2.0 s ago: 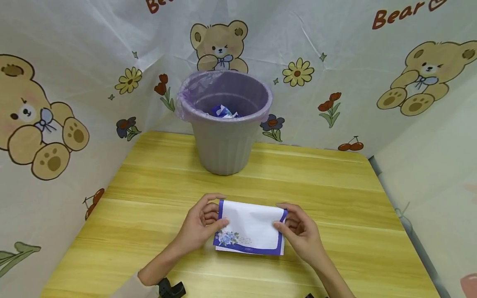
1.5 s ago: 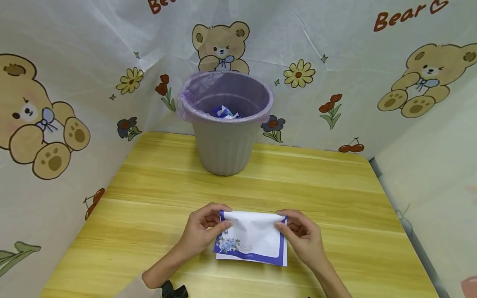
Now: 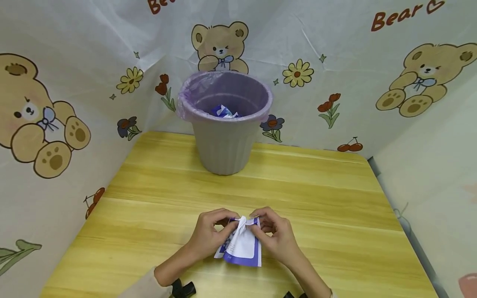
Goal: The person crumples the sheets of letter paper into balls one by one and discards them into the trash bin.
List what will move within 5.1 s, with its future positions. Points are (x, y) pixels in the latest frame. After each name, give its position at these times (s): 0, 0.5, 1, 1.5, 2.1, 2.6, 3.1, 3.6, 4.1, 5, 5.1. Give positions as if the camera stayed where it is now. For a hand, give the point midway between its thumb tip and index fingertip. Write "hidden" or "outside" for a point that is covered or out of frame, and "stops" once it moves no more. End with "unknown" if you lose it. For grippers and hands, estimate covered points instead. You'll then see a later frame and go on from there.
white letter paper with purple border: (242, 242) (250, 229) (247, 227) (245, 223) (242, 219) (242, 219) (243, 218) (248, 221) (248, 222) stops
left hand: (243, 222) (245, 219) (246, 218) (246, 210) (235, 203) (235, 204) (238, 210) (248, 219) (248, 223) (244, 224) (243, 226)
right hand: (254, 223) (262, 219) (252, 223) (250, 221) (245, 228) (249, 225) (250, 224) (256, 225) (256, 220) (253, 227) (253, 230)

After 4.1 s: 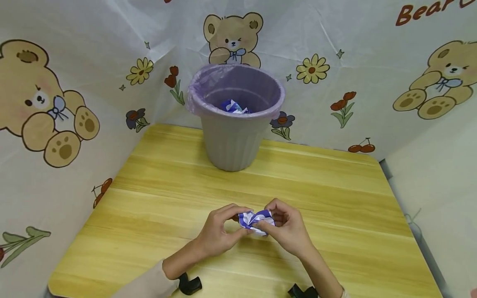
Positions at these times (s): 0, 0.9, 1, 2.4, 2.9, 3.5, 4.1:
right hand: (263, 220) (260, 227) (261, 230) (258, 225) (260, 221) (256, 229) (252, 220)

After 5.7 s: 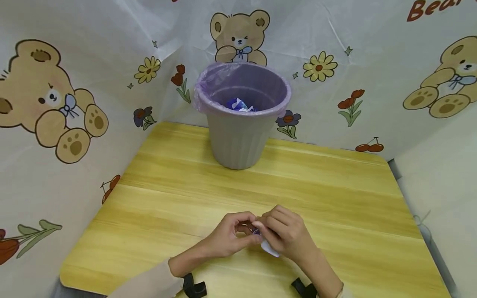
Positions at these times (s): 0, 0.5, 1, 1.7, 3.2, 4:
white letter paper with purple border: (265, 243) (258, 223) (257, 220) (260, 221) (246, 213) (244, 215)
left hand: (265, 235) (255, 221) (257, 218) (263, 224) (247, 216) (243, 218)
right hand: (260, 228) (263, 228) (265, 227) (269, 223) (269, 204) (287, 144)

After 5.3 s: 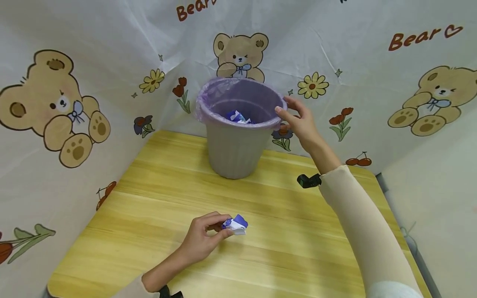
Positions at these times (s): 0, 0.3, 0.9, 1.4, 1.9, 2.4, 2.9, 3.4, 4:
white letter paper with purple border: (236, 225) (232, 221) (229, 198) (229, 180) (227, 157) (232, 135) (238, 113) (242, 98) hidden
left hand: (236, 227) (232, 224) (229, 202) (228, 183) (226, 161) (231, 137) (238, 115) (246, 97) unknown

